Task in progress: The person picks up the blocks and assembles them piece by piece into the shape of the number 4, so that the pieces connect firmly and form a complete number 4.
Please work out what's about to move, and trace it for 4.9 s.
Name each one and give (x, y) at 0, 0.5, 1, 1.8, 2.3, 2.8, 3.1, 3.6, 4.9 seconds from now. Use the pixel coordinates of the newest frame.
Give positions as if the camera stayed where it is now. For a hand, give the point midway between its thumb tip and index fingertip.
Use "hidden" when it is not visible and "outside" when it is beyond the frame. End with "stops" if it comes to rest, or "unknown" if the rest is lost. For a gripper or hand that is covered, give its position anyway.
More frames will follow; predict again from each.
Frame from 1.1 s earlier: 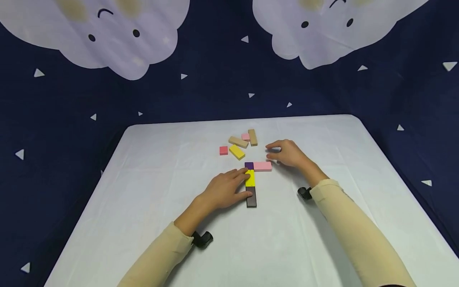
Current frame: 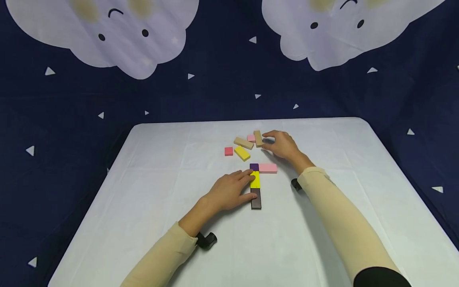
plain wooden rectangular block: (258, 139) (258, 138) (258, 139) (257, 144) (258, 144) (256, 147) (255, 150) (253, 152) (252, 153)
right hand: (264, 141) (261, 142) (261, 144) (259, 149) (259, 145) (258, 147) (257, 150) (254, 149) (253, 160)

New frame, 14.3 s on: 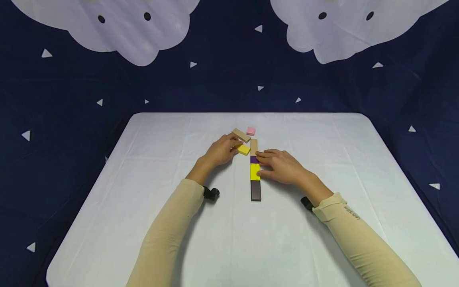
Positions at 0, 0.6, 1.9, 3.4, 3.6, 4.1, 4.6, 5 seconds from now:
yellow rectangular block: (243, 149) (241, 150) (239, 159) stops
left hand: (240, 147) (239, 149) (239, 160) (237, 151) (233, 145) (229, 139) stops

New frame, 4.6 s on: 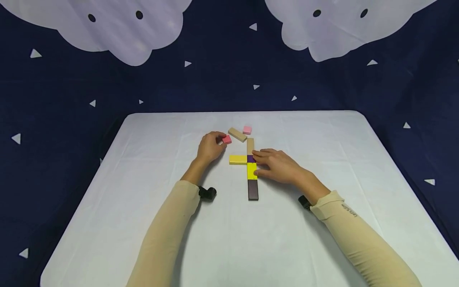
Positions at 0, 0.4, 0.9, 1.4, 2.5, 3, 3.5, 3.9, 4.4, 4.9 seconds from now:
small red square block: (227, 140) (226, 141) (224, 144) (223, 151) (224, 160) stops
left hand: (226, 140) (225, 140) (223, 144) (221, 151) (222, 159) stops

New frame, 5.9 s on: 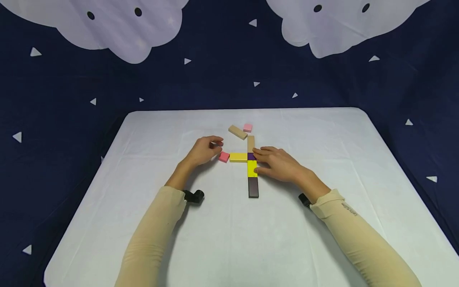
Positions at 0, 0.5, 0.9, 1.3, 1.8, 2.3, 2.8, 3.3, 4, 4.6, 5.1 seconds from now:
plain wooden rectangular block: (237, 132) (237, 132) (237, 132) (237, 132) (238, 132) (238, 133) (233, 134) (229, 138) (228, 140) stops
left hand: (223, 145) (225, 135) (229, 135) (234, 133) (237, 135) (237, 136) (232, 136) (230, 138) (230, 136) (230, 140) (230, 141)

